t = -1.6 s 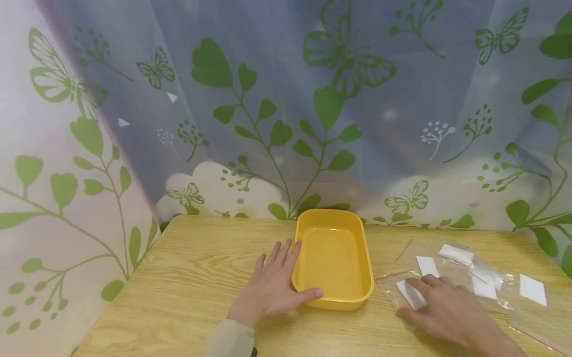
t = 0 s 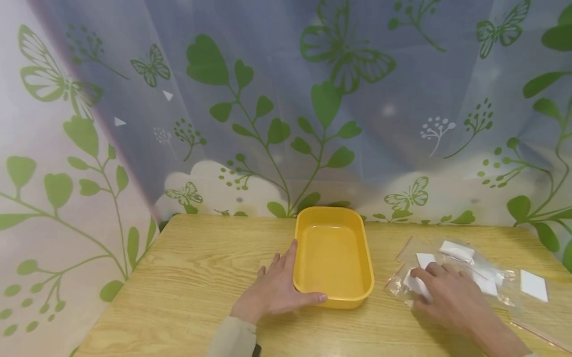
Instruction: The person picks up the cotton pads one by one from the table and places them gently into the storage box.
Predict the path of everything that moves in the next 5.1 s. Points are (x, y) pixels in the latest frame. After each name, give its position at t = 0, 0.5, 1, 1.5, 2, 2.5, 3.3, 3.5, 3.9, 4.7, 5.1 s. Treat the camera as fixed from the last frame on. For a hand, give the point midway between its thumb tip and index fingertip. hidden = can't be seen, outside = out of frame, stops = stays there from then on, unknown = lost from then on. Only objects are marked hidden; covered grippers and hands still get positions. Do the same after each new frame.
cotton pad in clear zip bag: (413, 284) (409, 277) (408, 262) (395, 254) (373, 244) (354, 240) (332, 269) stops
right hand: (407, 282) (407, 274) (407, 260) (394, 252) (374, 243) (357, 240) (337, 236) (344, 234) (355, 234) (377, 236) (391, 239)

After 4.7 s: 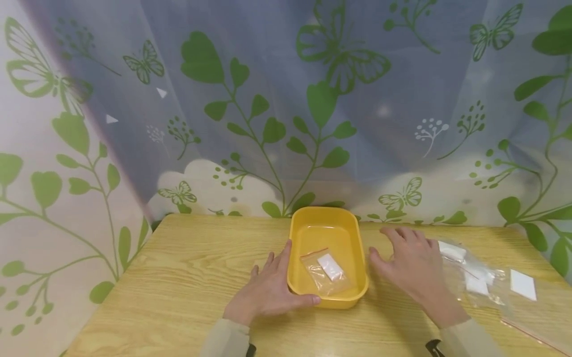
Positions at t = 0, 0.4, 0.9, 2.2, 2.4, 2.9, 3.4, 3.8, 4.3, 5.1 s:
cotton pad in clear zip bag: (452, 251) (452, 251) (452, 251) (452, 251) (452, 251) (447, 250) (447, 251) (446, 251) (447, 249) (440, 249)
right hand: (371, 236) (386, 239) (400, 239) (445, 245) (448, 243) (437, 243) (436, 246) (434, 245) (432, 245) (427, 247)

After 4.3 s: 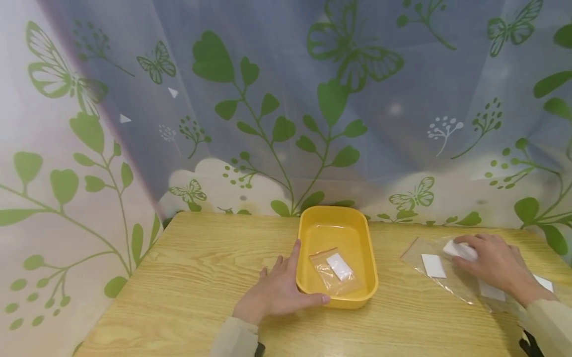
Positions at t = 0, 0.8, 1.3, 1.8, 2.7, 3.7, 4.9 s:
cotton pad in clear zip bag: (461, 251) (454, 250) (444, 250) (435, 250) (409, 247) (369, 241) (339, 238)
right hand: (444, 246) (439, 249) (430, 248) (422, 248) (398, 243) (361, 239) (334, 237)

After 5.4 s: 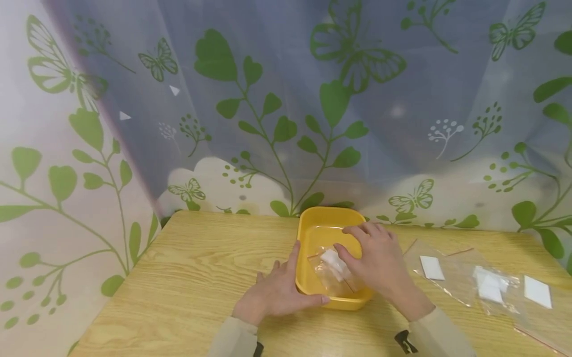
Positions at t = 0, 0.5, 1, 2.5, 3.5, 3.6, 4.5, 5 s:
right hand: (337, 237) (358, 235) (367, 242) (416, 263) (417, 263) (417, 263) (417, 266) (422, 263)

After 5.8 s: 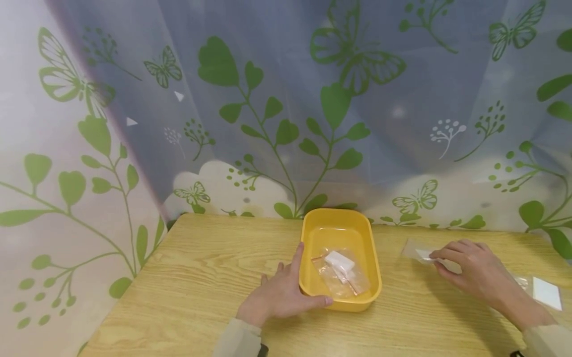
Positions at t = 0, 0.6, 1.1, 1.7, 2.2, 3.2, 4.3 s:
cotton pad in clear zip bag: (425, 255) (423, 252) (411, 247) (395, 244) (384, 243) (347, 248) (321, 267)
right hand: (425, 258) (425, 255) (413, 253) (399, 249) (390, 248) (356, 251) (352, 246)

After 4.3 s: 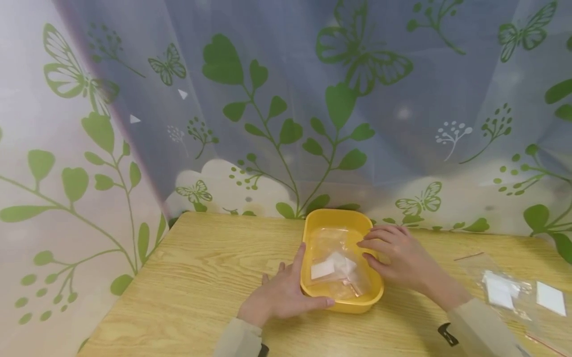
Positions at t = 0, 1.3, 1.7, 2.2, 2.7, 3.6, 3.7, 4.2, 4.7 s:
right hand: (355, 247) (395, 253) (411, 258) (428, 263) (439, 265) (447, 265) (449, 265) (463, 271) (482, 280)

